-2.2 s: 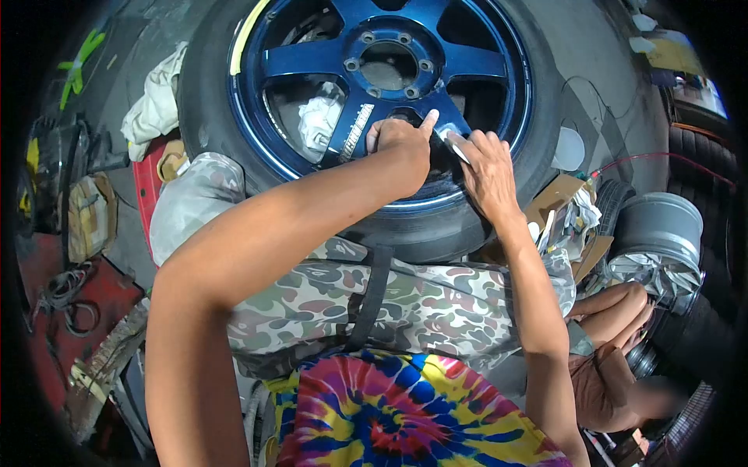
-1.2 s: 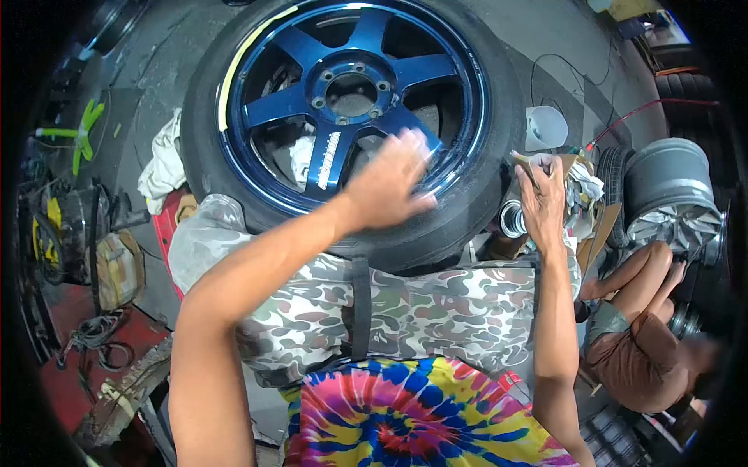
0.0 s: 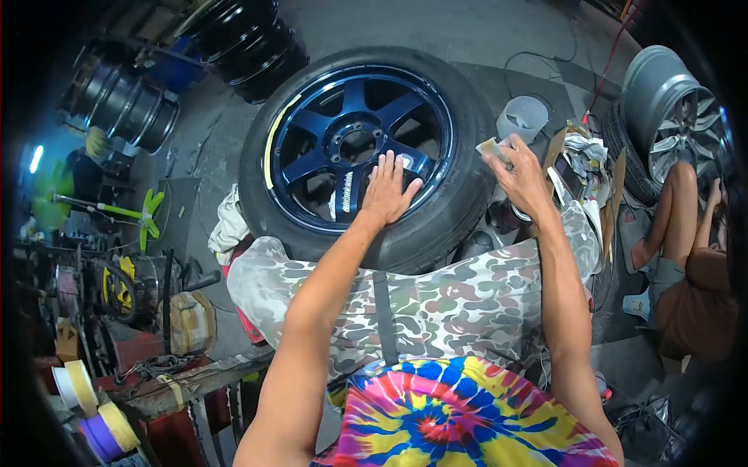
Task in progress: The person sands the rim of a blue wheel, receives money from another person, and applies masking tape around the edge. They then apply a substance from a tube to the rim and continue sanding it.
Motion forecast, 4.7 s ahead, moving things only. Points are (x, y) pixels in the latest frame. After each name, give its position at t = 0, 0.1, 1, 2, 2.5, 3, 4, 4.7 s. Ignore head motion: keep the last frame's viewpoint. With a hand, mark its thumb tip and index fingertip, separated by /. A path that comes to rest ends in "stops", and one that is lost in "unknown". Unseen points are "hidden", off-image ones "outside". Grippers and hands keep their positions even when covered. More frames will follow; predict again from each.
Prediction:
small folded piece of sandpaper: (491, 149) (489, 149) (480, 155) (483, 161) (475, 150) (438, 136) (352, 94) (284, 162)
left hand: (417, 178)/(397, 153) (427, 184)/(411, 156) (423, 179)/(411, 159) (414, 178)/(406, 159) (404, 161)/(395, 140) (239, 151)/(229, 146) (255, 172)/(234, 165) (252, 173)/(230, 166)
right hand: (487, 153)/(492, 149) (487, 153)/(491, 149) (478, 161)/(481, 155) (480, 165)/(486, 160) (472, 157)/(481, 154) (436, 138)/(444, 138) (343, 98)/(352, 94) (287, 168)/(276, 160)

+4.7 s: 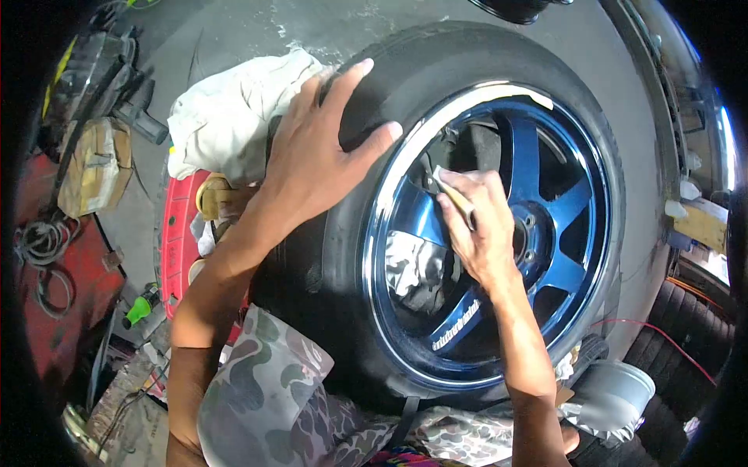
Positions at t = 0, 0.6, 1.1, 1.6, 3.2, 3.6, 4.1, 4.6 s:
small folded piece of sandpaper: (451, 193) (423, 144) (419, 152) (430, 171) hidden hidden hidden hidden
left hand: (387, 127)/(363, 59) (384, 160)/(365, 60) (387, 160)/(364, 60) (400, 148)/(363, 50) unknown
right hand: (441, 199)/(445, 172) (431, 170)/(414, 130) (427, 170)/(414, 129) (441, 185)/(436, 156) unknown

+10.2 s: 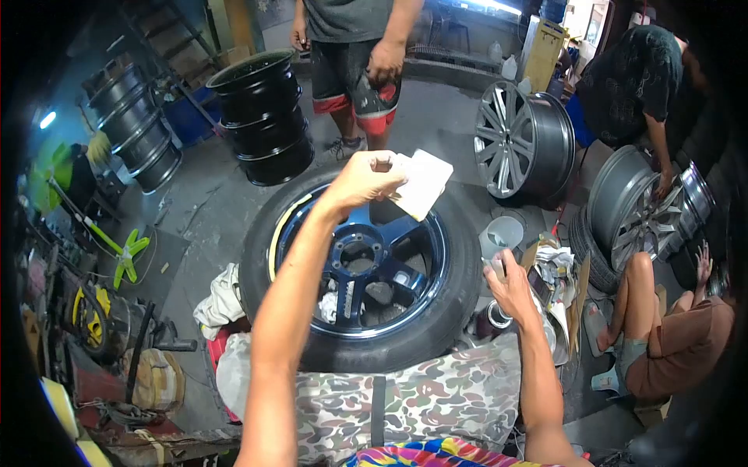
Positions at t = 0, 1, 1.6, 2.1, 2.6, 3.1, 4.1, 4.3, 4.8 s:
small folded piece of sandpaper: (497, 265) (483, 251) (484, 254) (477, 258) (472, 264) (472, 268) (423, 305) (420, 308) (440, 288)
white and yellow paper slips: (421, 183) (434, 238) (438, 245) (440, 255) (428, 260) (431, 279) hidden hidden hidden
left hand: (407, 173)/(405, 174) (430, 224)/(427, 228) (435, 216)/(433, 231) (426, 222)/(422, 236) (416, 252)/(417, 248) (406, 228)/(422, 256) (312, 464)/(316, 459) (304, 452)/(306, 443) (294, 439)/(291, 436)
right hand: (488, 265)/(498, 261) (456, 241)/(456, 243) (453, 243)/(454, 245) (451, 249)/(451, 251) (445, 258)/(448, 259) (446, 268)/(442, 261) (400, 311)/(399, 310) (399, 311)/(397, 310) (417, 289)/(416, 285)

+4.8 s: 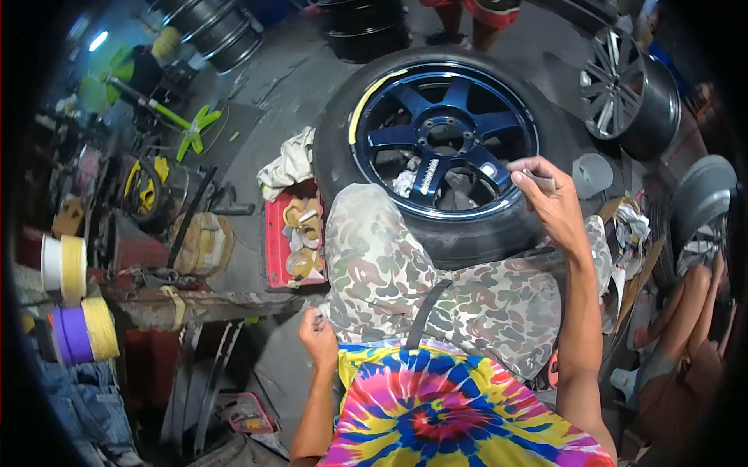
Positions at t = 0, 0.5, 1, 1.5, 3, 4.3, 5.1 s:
small folded piece of sandpaper: (538, 180) (571, 169) (561, 163) (532, 168) (588, 156) (492, 171) (488, 167)
left hand: (327, 316)/(325, 311) (316, 290)/(321, 286) (330, 317)/(326, 315) (326, 296)/(320, 291) (494, 203)/(479, 175) (416, 122)/(398, 130) (417, 122)/(400, 129)
right hand: (515, 172)/(513, 169) (553, 154)/(557, 163) (550, 151)/(547, 151) (520, 166)/(519, 165) (580, 162)/(582, 164) (496, 181)/(491, 166) (496, 177)/(489, 162)

